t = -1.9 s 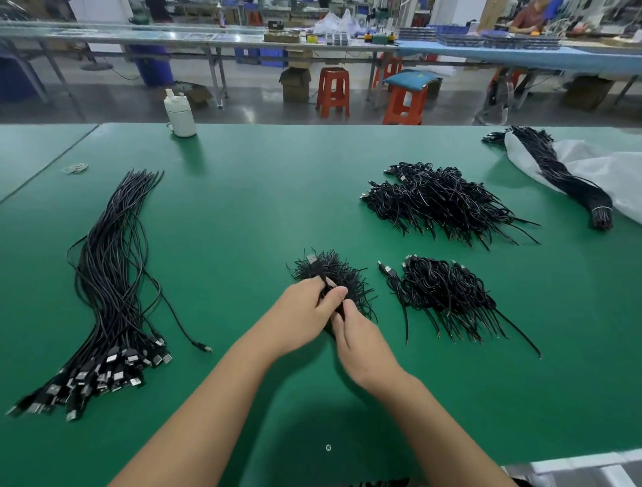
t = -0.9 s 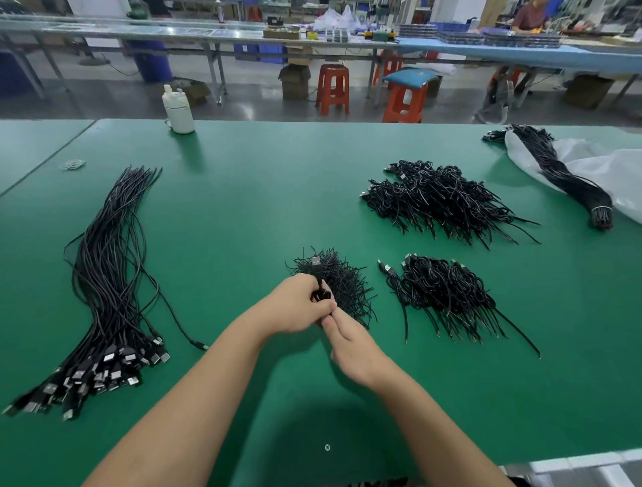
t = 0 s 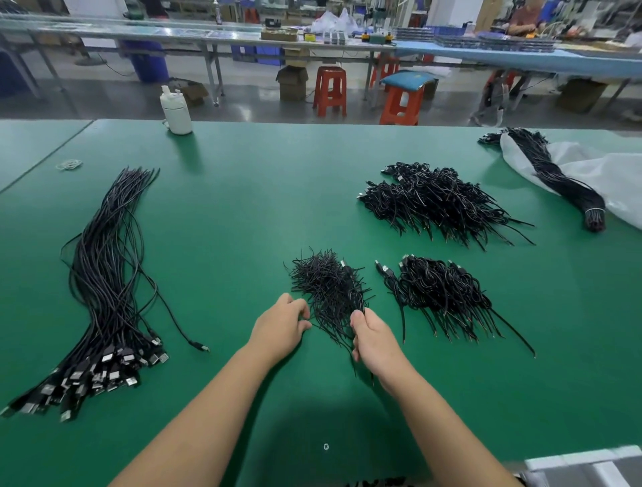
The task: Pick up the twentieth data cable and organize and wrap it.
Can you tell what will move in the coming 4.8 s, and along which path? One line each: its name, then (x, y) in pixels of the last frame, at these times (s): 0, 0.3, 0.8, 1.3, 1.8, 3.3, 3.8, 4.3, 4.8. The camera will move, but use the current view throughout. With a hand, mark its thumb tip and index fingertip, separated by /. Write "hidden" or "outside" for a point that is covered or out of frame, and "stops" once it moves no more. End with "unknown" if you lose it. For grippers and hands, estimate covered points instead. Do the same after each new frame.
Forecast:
black USB data cable: (355, 304) (351, 305) (323, 312) (337, 314) (333, 321) (318, 343) (338, 310) (340, 304) (351, 318)
short black twist tie: (315, 325) (313, 330) (309, 305) (318, 312) (328, 319) (322, 326) (332, 302) (330, 295) (334, 294)
left hand: (311, 319)/(305, 318) (290, 319)/(293, 317) (311, 304)/(318, 309) (326, 315)/(331, 320) (327, 305)/(330, 310) (315, 329)/(318, 330) (330, 304)/(327, 305) (326, 299)/(326, 302) (335, 301)/(336, 306)
right hand: (356, 312)/(355, 330) (353, 314)/(352, 332) (327, 318)/(320, 330) (333, 312)/(334, 329) (329, 323)/(329, 336) (328, 334)/(327, 324) (340, 308)/(337, 310) (341, 309)/(331, 295) (343, 294)/(343, 287)

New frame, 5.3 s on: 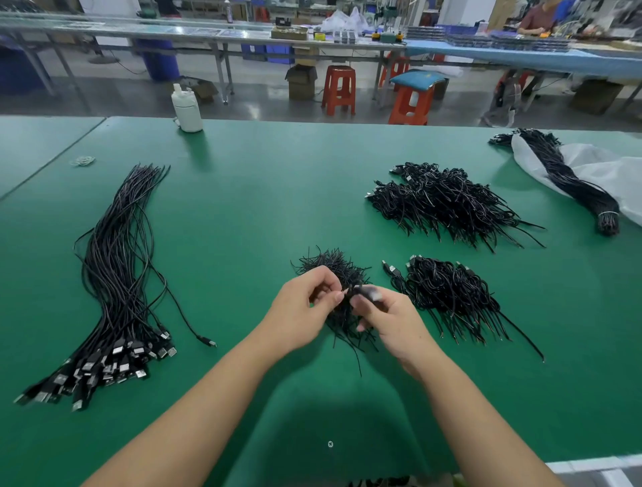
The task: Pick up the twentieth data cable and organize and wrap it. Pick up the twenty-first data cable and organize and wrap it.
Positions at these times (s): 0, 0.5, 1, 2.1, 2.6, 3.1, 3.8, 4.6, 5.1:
black USB data cable: (359, 298) (352, 316) (401, 269) (399, 278) (399, 278) (399, 278) hidden hidden hidden
black USB data cable: (177, 304) (177, 304) (177, 304) (177, 304) (183, 293) (288, 351) (297, 357) (292, 304) (280, 305)
left hand: (338, 293)/(337, 297) (336, 300)/(342, 303) (272, 304)/(271, 296) (273, 318)/(270, 302) (226, 311)/(226, 309) (348, 294)/(343, 299) (315, 267)/(344, 272) (272, 263)/(292, 260) (263, 246)/(283, 264)
right hand: (352, 298)/(345, 300) (350, 298)/(341, 315) (405, 271)/(419, 284) (381, 301)/(378, 308) (380, 300)/(378, 309) (379, 290)/(368, 300) (323, 308)/(317, 331) (295, 296)/(297, 320) (305, 302)/(308, 320)

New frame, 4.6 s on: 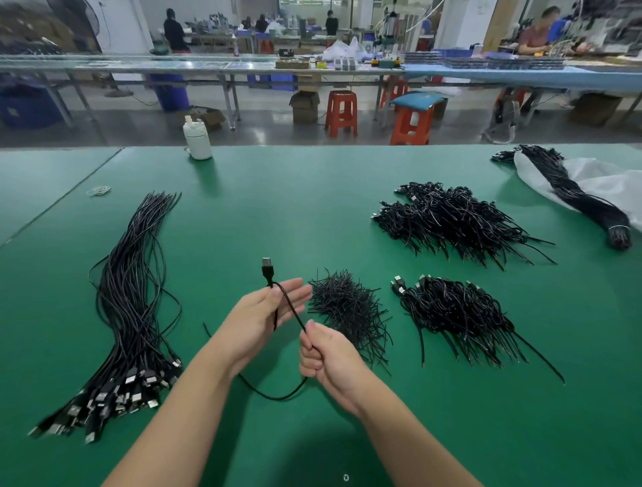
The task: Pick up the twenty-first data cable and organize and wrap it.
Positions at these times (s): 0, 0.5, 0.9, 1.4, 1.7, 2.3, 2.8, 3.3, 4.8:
black USB data cable: (304, 331) (293, 334) (289, 314) (301, 331) (296, 316) (309, 323) (319, 345) (324, 332) (398, 321)
left hand: (282, 289)/(302, 284) (275, 274)/(294, 291) (281, 286)/(301, 281) (301, 334)/(306, 355) (294, 307)/(312, 311) (318, 299)/(329, 316) (331, 334)/(343, 353) (338, 332)/(330, 343) (360, 361)/(361, 364)
right hand: (305, 321)/(309, 346) (316, 326)/(319, 346) (305, 326)/(312, 348) (317, 311)/(325, 330) (308, 321)/(303, 338) (294, 346)/(299, 322) (306, 366)/(323, 363) (335, 349)/(332, 350) (396, 328)/(397, 349)

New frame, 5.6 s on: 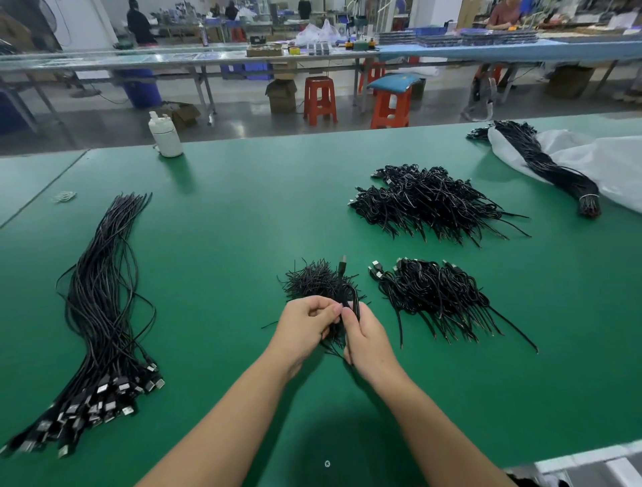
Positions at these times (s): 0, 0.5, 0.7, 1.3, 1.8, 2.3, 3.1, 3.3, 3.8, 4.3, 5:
black USB data cable: (350, 304) (358, 299) (366, 294) (338, 310) (331, 315) (334, 332) (316, 334) (317, 334) (314, 335) (312, 337) (322, 319)
short black twist tie: hidden (330, 328) (325, 338) (326, 323) (327, 323) (329, 323) hidden hidden hidden hidden (318, 309)
left hand: (337, 307)/(343, 312) (329, 324)/(334, 317) (322, 322)/(323, 333) (322, 321)/(326, 324) (310, 329)/(323, 324) (322, 314)/(327, 317) (317, 314)/(311, 332) (321, 317)/(316, 338) (308, 334)/(312, 341) (303, 323)/(307, 326) (310, 304)/(312, 310)
right hand: (344, 308)/(339, 319) (351, 303)/(350, 312) (359, 298)/(359, 308) (334, 316)/(328, 326) (329, 307)/(339, 325) (330, 328)/(332, 339) (312, 339)/(325, 348) (314, 337)/(326, 343) (312, 346)/(323, 347) (326, 336)/(310, 318) (321, 308)/(331, 293)

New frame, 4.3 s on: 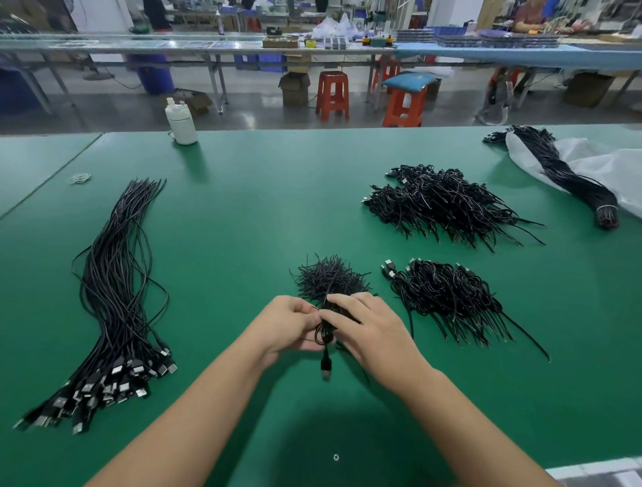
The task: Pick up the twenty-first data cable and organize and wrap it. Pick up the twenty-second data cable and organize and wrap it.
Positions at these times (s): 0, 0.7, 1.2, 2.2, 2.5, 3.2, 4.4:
black USB data cable: (326, 331) (338, 314) (336, 311) (343, 298) (342, 320) (400, 272) (397, 282)
short black twist tie: hidden (334, 304) (328, 294) (335, 291) (348, 303) hidden hidden
left hand: (318, 317)/(321, 320) (326, 299)/(329, 305) (323, 297)/(323, 304) (322, 287)/(326, 293) (322, 310)/(333, 310) (256, 325)/(258, 312) (251, 325)/(251, 320)
right hand: (340, 331)/(325, 313) (338, 304)/(348, 288) (332, 315)/(324, 293) (339, 303)/(333, 295) (342, 298)/(332, 318) (405, 272)/(407, 283) (382, 316)/(378, 323)

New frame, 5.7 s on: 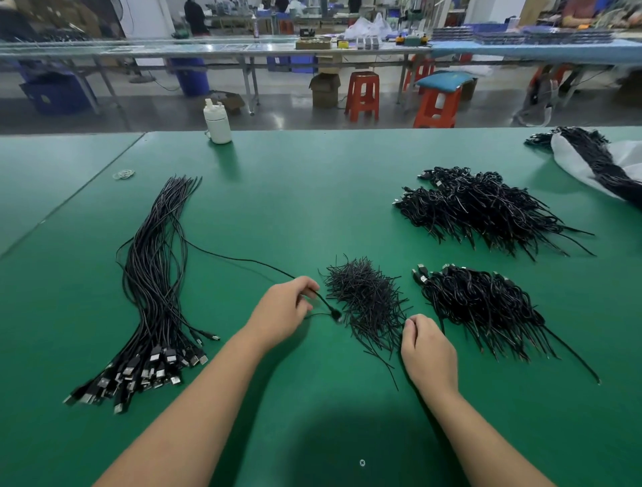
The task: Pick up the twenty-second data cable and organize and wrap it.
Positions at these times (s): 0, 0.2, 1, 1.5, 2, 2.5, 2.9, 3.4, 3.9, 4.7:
black USB data cable: (251, 261) (260, 257) (291, 288) (296, 304) (309, 296) (331, 343) (333, 319) (326, 308) (355, 310) (360, 303)
left hand: (300, 300)/(316, 294) (316, 290)/(313, 288) (371, 299)/(366, 301) (394, 321)/(381, 339) (365, 278)/(384, 262) (337, 251)/(370, 247) (349, 318)/(350, 355) (298, 252)/(327, 254) (336, 294)/(341, 314) (353, 282)/(352, 302)
right hand: (412, 322)/(407, 334) (413, 322)/(407, 332) (391, 303)/(388, 298) (392, 313)/(385, 308) (370, 293)/(348, 301) (352, 303)/(347, 328) (347, 297)/(348, 321) (334, 318)/(339, 343) (360, 300)/(361, 323) (365, 301)/(366, 317)

